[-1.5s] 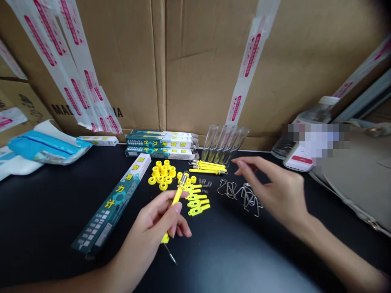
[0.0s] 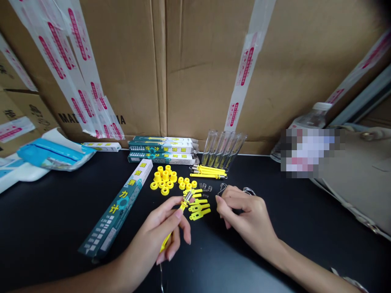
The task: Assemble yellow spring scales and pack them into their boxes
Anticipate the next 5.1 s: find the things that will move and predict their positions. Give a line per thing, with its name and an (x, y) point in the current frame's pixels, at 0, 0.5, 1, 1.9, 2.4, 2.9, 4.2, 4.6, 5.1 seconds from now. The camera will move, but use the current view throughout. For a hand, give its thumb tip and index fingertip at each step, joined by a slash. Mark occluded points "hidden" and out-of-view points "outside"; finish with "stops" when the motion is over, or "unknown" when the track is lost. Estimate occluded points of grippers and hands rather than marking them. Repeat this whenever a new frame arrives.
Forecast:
yellow scale rod with spring and hook: (174, 223) (174, 227) (176, 234) (174, 229) (169, 229) (170, 226) (174, 223) (174, 224) (175, 215)
flat yellow plastic connector: (199, 214) (199, 214) (199, 214) (202, 222) (208, 213) (204, 213) (209, 209) (220, 208) (215, 212)
left hand: (192, 206)/(190, 204) (198, 209)/(192, 227) (194, 213)/(194, 225) (193, 210)/(192, 207) (193, 214)/(187, 216) (192, 211)/(189, 211) (197, 210)/(194, 211) (200, 212)/(199, 201) (196, 208)/(200, 217)
right hand: (216, 197)/(229, 231) (224, 214)/(227, 235) (240, 174)/(237, 183) (206, 222)/(204, 219) (214, 220)/(215, 223) (208, 218)/(195, 207) (207, 211)/(199, 215) (207, 207)/(200, 215) (218, 209)/(205, 223)

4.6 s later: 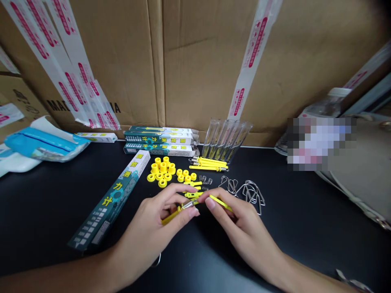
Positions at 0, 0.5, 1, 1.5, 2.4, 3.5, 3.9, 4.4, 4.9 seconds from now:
yellow scale rod with spring and hook: (170, 218) (170, 209) (161, 217) (165, 212) (161, 210) (164, 209) stops
flat yellow plastic connector: (220, 203) (215, 207) (210, 201) (210, 216) (202, 220) (205, 223) (205, 224) (220, 240) (230, 257)
left hand: (198, 206)/(197, 195) (193, 203)/(198, 212) (187, 215)/(188, 239) (182, 220)/(185, 238) (178, 217)/(182, 235) (184, 224)/(183, 240) stops
right hand: (206, 201)/(198, 209) (218, 203)/(203, 217) (209, 202)/(197, 203) (201, 220)/(195, 224) (199, 222)/(195, 224) (211, 219)/(200, 223) (213, 219)/(201, 226) (204, 241)/(200, 236) (207, 241)/(201, 244)

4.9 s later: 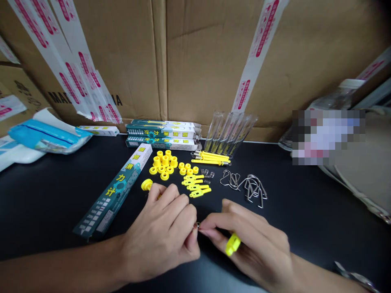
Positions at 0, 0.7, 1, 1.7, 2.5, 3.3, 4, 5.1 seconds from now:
flat yellow plastic connector: (233, 244) (234, 245) (235, 246) (231, 240) (208, 223) (212, 219) (213, 220) (218, 222)
left hand: (186, 217)/(185, 231) (185, 218)/(185, 234) (186, 219)/(185, 235) (184, 216)/(185, 231) (185, 222)/(186, 239) (188, 224)/(190, 240) (187, 221)/(188, 237) (191, 223)/(189, 231)
right hand: (209, 230)/(203, 232) (210, 228)/(203, 227) (210, 229)/(203, 228) (207, 223)/(199, 224) (212, 217)/(208, 226) (213, 213)/(209, 229) (221, 212)/(213, 226) (218, 215)/(215, 232)

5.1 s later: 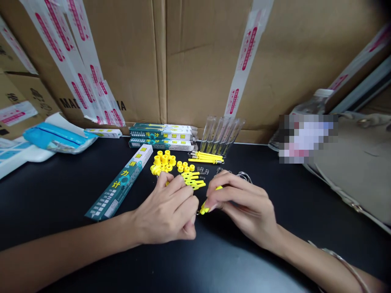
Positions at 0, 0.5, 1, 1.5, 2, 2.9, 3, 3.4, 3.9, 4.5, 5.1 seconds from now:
left hand: (187, 207)/(186, 215) (187, 206)/(187, 215) (186, 205)/(187, 214) (186, 206)/(186, 216) (184, 208)/(186, 218) (188, 206)/(189, 216) (187, 205)/(191, 216) (183, 196)/(196, 209) (184, 192)/(196, 200) (184, 188)/(197, 189) (179, 193)/(187, 188)
right hand: (210, 199)/(207, 211) (210, 198)/(206, 210) (206, 197)/(204, 206) (206, 199)/(204, 210) (206, 199)/(203, 210) (208, 203)/(204, 209) (209, 202)/(206, 206) (208, 204)/(206, 208) (207, 206)/(206, 211) stops

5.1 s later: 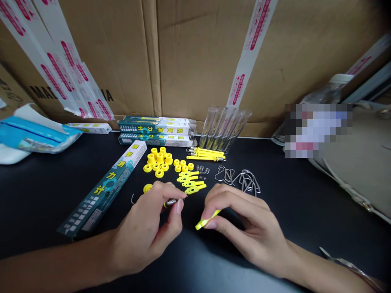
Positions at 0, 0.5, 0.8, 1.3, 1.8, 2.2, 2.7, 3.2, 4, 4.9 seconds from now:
yellow scale rod with spring and hook: (160, 198) (166, 202) (167, 208) (166, 213) (167, 214) (166, 213) (166, 212) (167, 214) (165, 216) (166, 211)
flat yellow plastic connector: (206, 220) (208, 203) (211, 198) (217, 195) (223, 204) (209, 193) (204, 196) (204, 196) (207, 200) (207, 200)
left hand: (175, 202)/(185, 198) (182, 212)/(187, 216) (186, 216)/(188, 222) (197, 211)/(196, 209) (198, 209)/(192, 213) (194, 193)/(187, 194) (196, 196)/(187, 195) (198, 196)/(188, 195) (200, 201)/(186, 199) (197, 199)/(184, 203)
right hand: (206, 220)/(203, 227) (203, 207)/(203, 205) (207, 203)/(202, 195) (212, 198)/(201, 191) (200, 207)/(198, 210) (209, 197)/(193, 187) (201, 201)/(199, 202) (202, 200)/(199, 201) (203, 202)/(203, 207) (203, 203)/(200, 203)

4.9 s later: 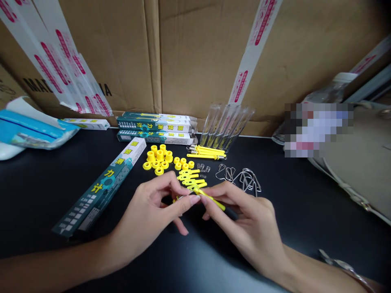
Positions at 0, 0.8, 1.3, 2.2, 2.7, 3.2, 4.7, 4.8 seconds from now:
yellow scale rod with spring and hook: (166, 210) (166, 211) (167, 210) (165, 215) (165, 217) stops
left hand: (199, 197)/(185, 201) (197, 197)/(182, 206) (197, 199)/(184, 210) (200, 197)/(186, 193) (199, 196)/(190, 195) (198, 197)/(189, 194) (199, 199)/(191, 198) (200, 199)/(190, 198)
right hand: (204, 201)/(201, 202) (205, 201)/(198, 198) stops

